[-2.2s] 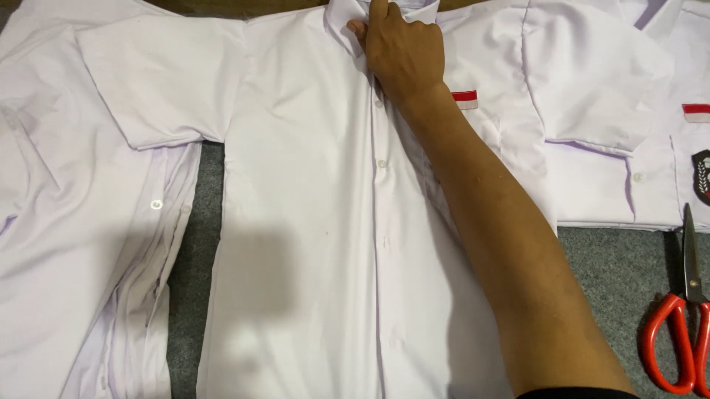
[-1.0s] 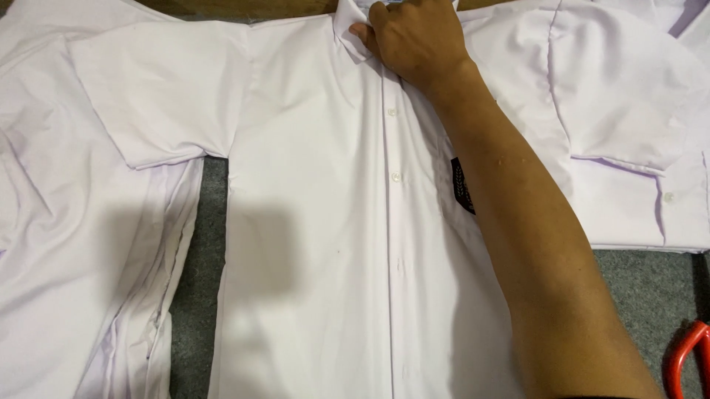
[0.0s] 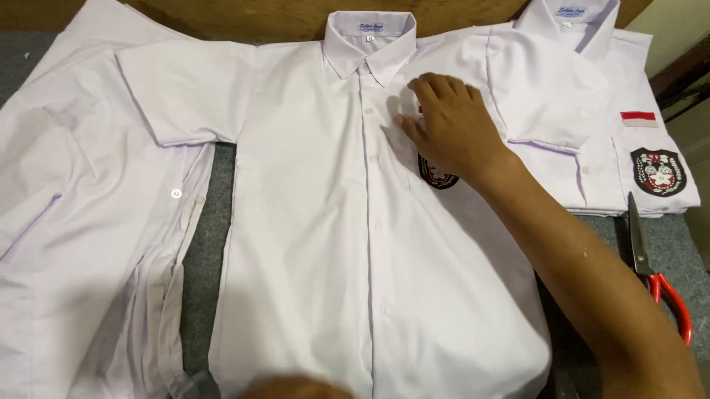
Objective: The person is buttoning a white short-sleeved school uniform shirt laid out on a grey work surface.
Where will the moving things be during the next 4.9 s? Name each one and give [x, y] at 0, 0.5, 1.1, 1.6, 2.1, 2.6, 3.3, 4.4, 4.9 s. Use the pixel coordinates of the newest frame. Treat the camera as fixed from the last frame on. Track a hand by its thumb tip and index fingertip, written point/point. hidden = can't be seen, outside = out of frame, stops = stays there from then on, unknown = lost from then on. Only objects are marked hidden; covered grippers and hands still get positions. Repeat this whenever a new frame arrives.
left hand: [315, 373]/[350, 359] [299, 211]/[268, 164] [286, 81]/[257, 62] [348, 191]/[360, 164] [359, 225]/[367, 231] [377, 219]/[374, 222] [372, 222]/[379, 215] [374, 222]/[382, 186] [372, 220]/[381, 188]
right hand: [400, 117]/[412, 88] [404, 130]/[419, 99] [398, 129]/[419, 99] [409, 128]/[416, 103] [364, 217]/[395, 229] [389, 221]/[402, 223] [386, 216]/[384, 222] [394, 219]/[389, 224] [393, 215]/[389, 223]

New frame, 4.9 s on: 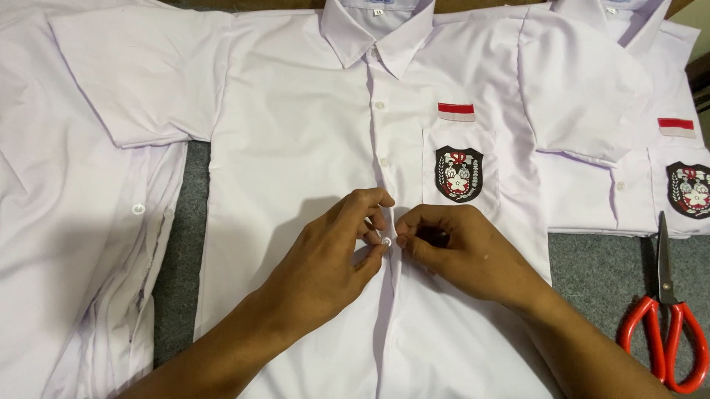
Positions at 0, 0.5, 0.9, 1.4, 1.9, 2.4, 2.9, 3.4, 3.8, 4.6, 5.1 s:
left hand: [381, 250]/[393, 213] [387, 243]/[382, 213] [375, 241]/[391, 217] [379, 243]/[389, 227] [381, 240]/[383, 222] [374, 239]/[391, 230] [377, 242]/[381, 211] [371, 246]/[383, 235] [378, 249]/[393, 229] [385, 241]/[380, 241] [387, 249]/[401, 241]
right hand: [404, 240]/[399, 250] [389, 247]/[387, 246] [394, 246]/[393, 244] [398, 250]/[401, 257] [393, 250]/[395, 256] [390, 257]/[391, 247] [396, 256]/[390, 242] [400, 251]/[392, 242] [404, 250]/[407, 257] [398, 245]/[416, 253] [401, 247]/[398, 251]

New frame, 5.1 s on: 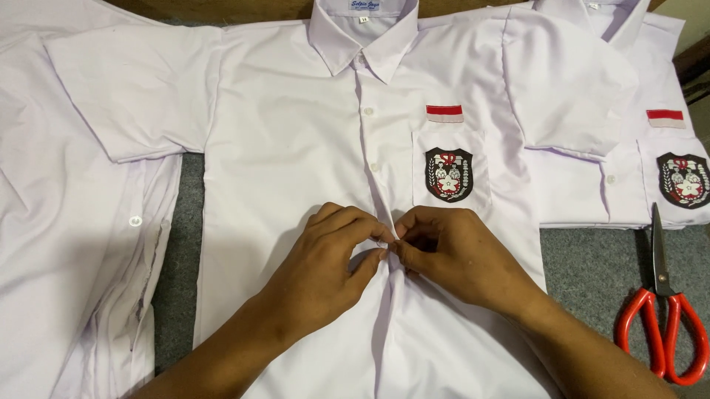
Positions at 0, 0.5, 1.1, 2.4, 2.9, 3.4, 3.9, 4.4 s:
left hand: [380, 251]/[393, 243] [380, 248]/[378, 241] [383, 252]/[375, 242] [381, 251]/[375, 245] [380, 252]/[377, 243] [376, 243]/[368, 234] [374, 241]/[355, 228] [373, 239]/[363, 211]
right hand: [395, 249]/[391, 253] [395, 245]/[390, 248] [391, 237]/[393, 248] [395, 234]/[392, 250] [397, 249]/[385, 250] [382, 253]/[382, 247] [384, 244]/[383, 244] [384, 251]/[379, 243]

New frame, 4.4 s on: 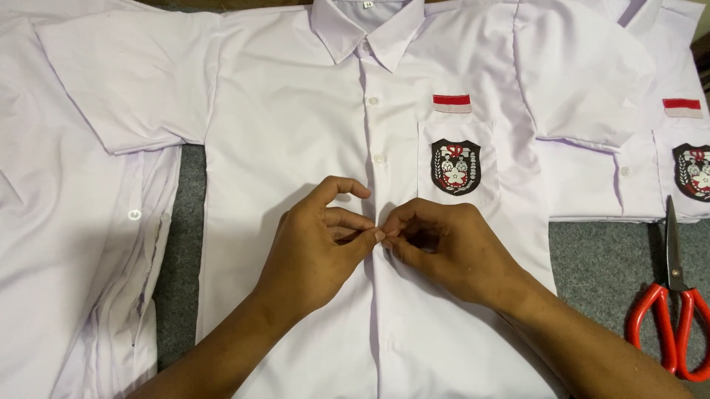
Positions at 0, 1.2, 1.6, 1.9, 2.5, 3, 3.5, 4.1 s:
left hand: [377, 234]/[367, 205] [367, 232]/[346, 189] [377, 244]/[359, 186] [374, 242]/[357, 177] [376, 262]/[376, 184] [385, 267]/[365, 214] [386, 279]/[342, 310] [385, 286]/[335, 291]
right hand: [389, 246]/[383, 237] [386, 257]/[378, 239] [383, 254]/[376, 235] [392, 247]/[382, 240] [399, 246]/[386, 252] [406, 238]/[394, 210] [393, 88]/[391, 44] [372, 49]/[363, 48]

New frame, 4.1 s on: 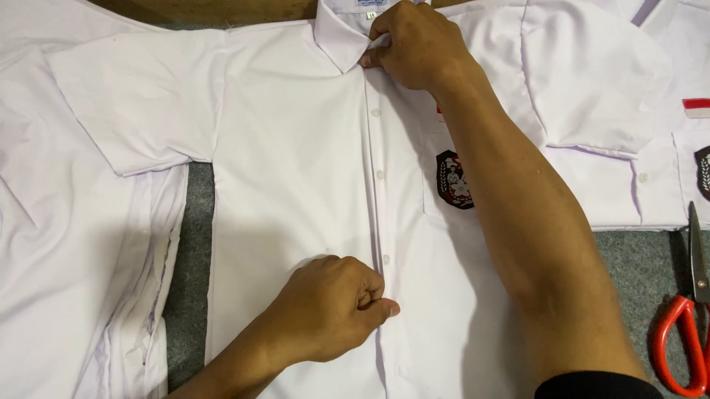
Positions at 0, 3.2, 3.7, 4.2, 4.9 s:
right hand: [377, 61]/[368, 60] [410, 283]/[445, 273] outside/[427, 385] [412, 390]/[424, 388] [419, 357]/[428, 337]

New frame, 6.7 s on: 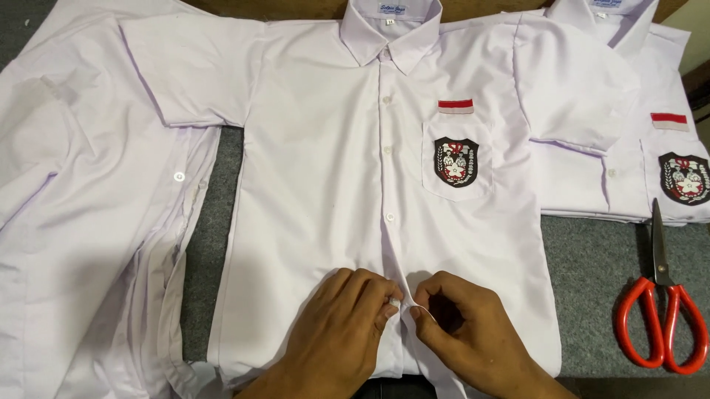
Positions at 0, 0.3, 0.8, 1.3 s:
right hand: [415, 315]/[422, 318] [409, 315]/[415, 320] [409, 314]/[418, 309] [415, 318]/[399, 302]

